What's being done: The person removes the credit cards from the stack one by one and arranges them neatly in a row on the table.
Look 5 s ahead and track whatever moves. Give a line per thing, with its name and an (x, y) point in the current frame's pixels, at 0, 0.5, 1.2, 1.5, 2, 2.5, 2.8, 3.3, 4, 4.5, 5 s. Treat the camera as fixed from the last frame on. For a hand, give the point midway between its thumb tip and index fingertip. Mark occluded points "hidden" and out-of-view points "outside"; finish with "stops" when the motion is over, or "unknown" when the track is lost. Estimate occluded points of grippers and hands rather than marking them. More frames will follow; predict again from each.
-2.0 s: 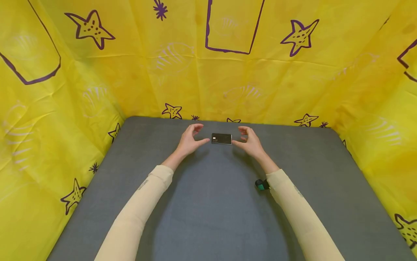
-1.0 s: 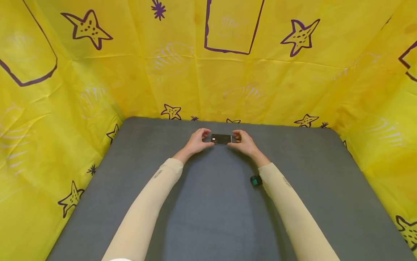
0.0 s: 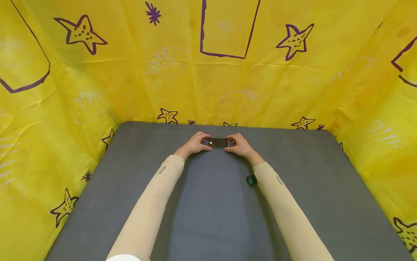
black chip card: (219, 143) (219, 143) (216, 143) (212, 144) (199, 150) (183, 156) (174, 162) (160, 175) (154, 181) stops
left hand: (209, 143) (209, 143) (207, 142) (203, 143) (189, 150) (173, 156) (164, 161) (150, 173) (144, 179) stops
right hand: (224, 144) (223, 144) (221, 143) (218, 144) (205, 151) (190, 156) (181, 161) (168, 173) (161, 180) stops

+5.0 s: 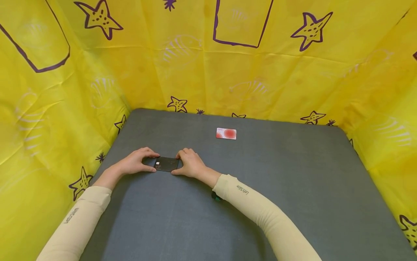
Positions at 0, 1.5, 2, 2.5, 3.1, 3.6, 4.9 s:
left hand: (154, 165) (165, 157) (181, 147) (197, 143) (213, 139) (217, 138) (217, 134)
right hand: (171, 168) (186, 156) (197, 149) (210, 144) (225, 140) (230, 138) (232, 136)

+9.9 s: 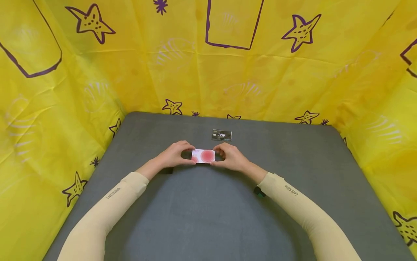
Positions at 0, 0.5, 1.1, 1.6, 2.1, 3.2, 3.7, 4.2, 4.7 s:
red and white card: (203, 156) (196, 163) (188, 167) stops
left hand: (192, 158) (184, 166) (177, 169) (176, 169) (175, 170) (175, 169) (180, 167) (188, 162) (199, 154)
right hand: (210, 159) (202, 166) (195, 169) (193, 170) (192, 171) (193, 171) (197, 168) (206, 163) (213, 157)

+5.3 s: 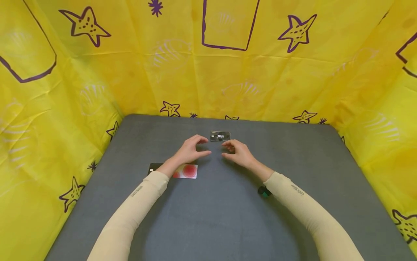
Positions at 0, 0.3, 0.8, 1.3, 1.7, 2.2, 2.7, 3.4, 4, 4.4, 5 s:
right hand: (220, 151) (224, 146) (227, 141) stops

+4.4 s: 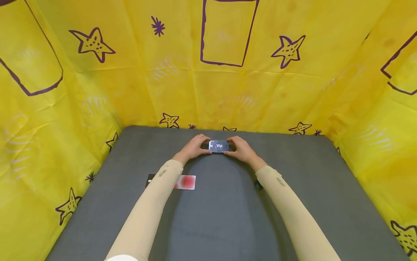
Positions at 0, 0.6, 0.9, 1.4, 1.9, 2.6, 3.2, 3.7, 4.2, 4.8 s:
dark VIP card: (219, 146) (219, 145) (218, 145) (218, 150) (218, 158) (216, 171) (213, 178) (209, 181) stops
left hand: (209, 147) (209, 146) (208, 146) (207, 151) (207, 160) (204, 173) (202, 180) (198, 182) stops
right hand: (223, 147) (224, 147) (224, 148) (224, 153) (224, 162) (221, 174) (218, 180) (215, 183) stops

